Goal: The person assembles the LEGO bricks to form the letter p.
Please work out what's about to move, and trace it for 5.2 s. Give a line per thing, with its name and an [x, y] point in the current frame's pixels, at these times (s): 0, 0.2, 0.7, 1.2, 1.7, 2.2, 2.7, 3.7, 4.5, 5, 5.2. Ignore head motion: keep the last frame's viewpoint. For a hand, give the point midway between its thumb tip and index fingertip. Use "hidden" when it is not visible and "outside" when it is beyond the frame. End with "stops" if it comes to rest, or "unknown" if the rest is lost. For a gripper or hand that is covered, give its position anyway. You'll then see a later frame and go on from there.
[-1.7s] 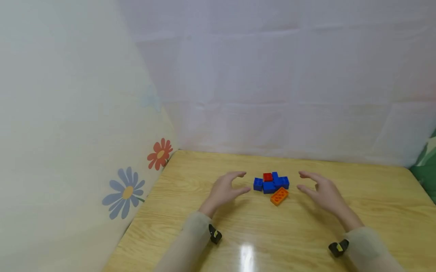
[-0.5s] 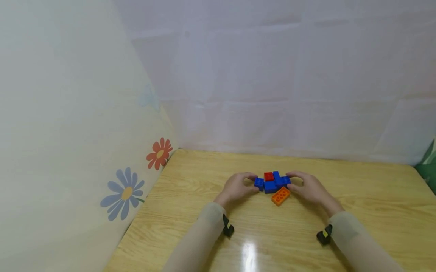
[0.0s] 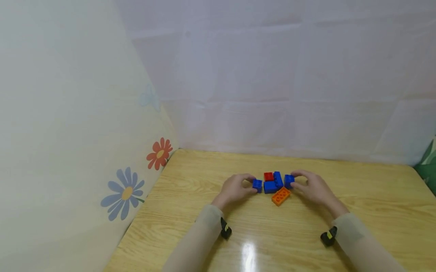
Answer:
blue square LEGO brick: [257, 185] [256, 185] [261, 193] [271, 205] [278, 212] [281, 218] stops
blue square LEGO brick: [290, 181] [292, 181] [294, 184] [295, 194] [287, 204] [283, 209] stops
left hand: [242, 183] [241, 184] [245, 192] [256, 205] [263, 213] [264, 216] [264, 216] [265, 217] [265, 214] stops
right hand: [275, 177] [278, 177] [282, 180] [280, 191] [273, 202] [269, 207] [269, 208] [267, 210] [272, 187] [267, 175] [265, 175]

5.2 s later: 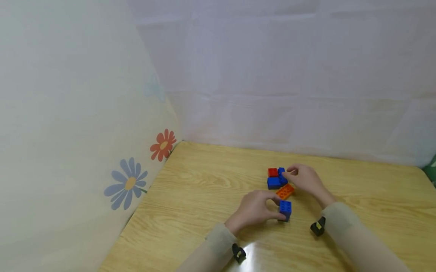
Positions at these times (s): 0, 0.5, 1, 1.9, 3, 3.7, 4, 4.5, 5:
long blue LEGO brick: [282, 175] [283, 176] [286, 175] [307, 199] [314, 215] [313, 214] [314, 214] [315, 208] [308, 200]
right hand: [269, 171] [268, 175] [273, 171] [292, 193] [300, 206] [296, 208] [295, 211] [295, 207] [289, 197]

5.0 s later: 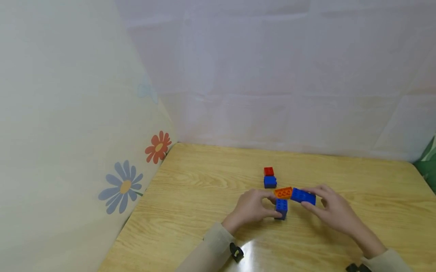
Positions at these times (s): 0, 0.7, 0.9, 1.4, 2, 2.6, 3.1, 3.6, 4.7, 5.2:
long blue LEGO brick: [303, 196] [290, 202] stops
right hand: [285, 195] [272, 200] [271, 201] [271, 202] [271, 202] [271, 181] [263, 171] [257, 168] [255, 170] [258, 166]

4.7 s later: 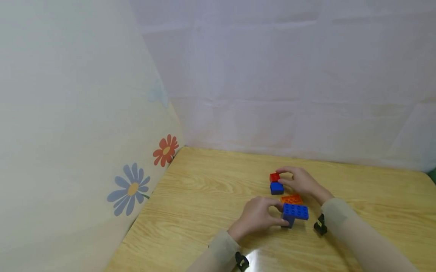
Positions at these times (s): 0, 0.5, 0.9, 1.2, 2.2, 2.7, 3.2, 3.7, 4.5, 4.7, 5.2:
red square LEGO brick: [275, 178] [279, 174] [284, 174] [288, 179] [294, 203] [294, 205] stops
right hand: [262, 175] [265, 171] [271, 170] [275, 175] [280, 197] [278, 199] [277, 201] [277, 200] [280, 186] [275, 185] [267, 186]

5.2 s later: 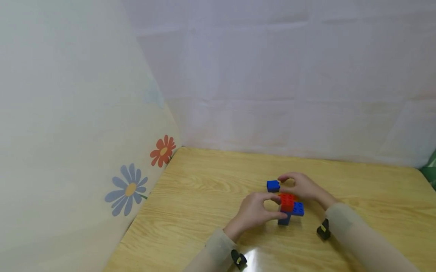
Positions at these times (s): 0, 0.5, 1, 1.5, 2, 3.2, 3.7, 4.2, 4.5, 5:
blue square LEGO brick: [273, 186] [274, 184] [285, 181] [297, 183] [305, 189] [307, 202] stops
right hand: [263, 184] [261, 182] [270, 180] [281, 180] [285, 185] [285, 200] [285, 200] [286, 181] [278, 186] [276, 194]

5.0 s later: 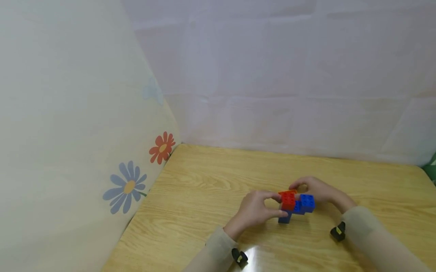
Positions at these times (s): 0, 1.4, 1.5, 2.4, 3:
long orange LEGO brick: [293, 192] [296, 194] [296, 194] [299, 185] [303, 183]
right hand: [276, 192] [279, 193] [279, 194] [288, 186] [290, 184]

